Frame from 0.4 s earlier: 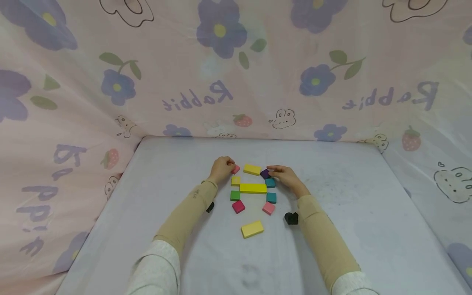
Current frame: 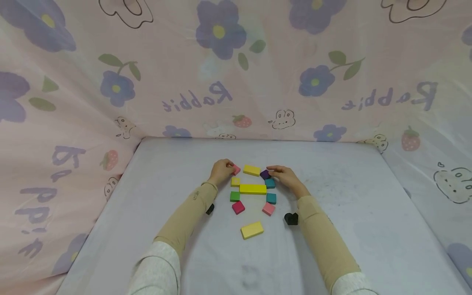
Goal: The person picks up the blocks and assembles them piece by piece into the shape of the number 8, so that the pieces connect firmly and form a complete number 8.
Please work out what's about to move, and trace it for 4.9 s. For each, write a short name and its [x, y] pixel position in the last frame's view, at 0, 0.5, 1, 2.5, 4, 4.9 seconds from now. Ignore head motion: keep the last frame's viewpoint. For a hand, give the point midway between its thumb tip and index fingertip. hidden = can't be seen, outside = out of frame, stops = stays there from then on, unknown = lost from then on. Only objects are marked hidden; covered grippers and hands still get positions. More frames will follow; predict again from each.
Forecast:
right hand: [270, 171] [265, 168] [263, 171] [264, 168] [267, 180] [257, 233]

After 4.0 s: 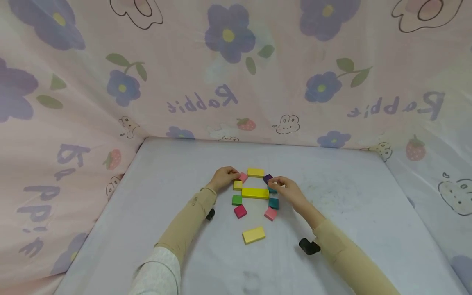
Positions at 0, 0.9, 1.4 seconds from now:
yellow rectangular block: [254, 235] [254, 235] [256, 224]
right hand: [271, 184] [260, 238] [262, 228]

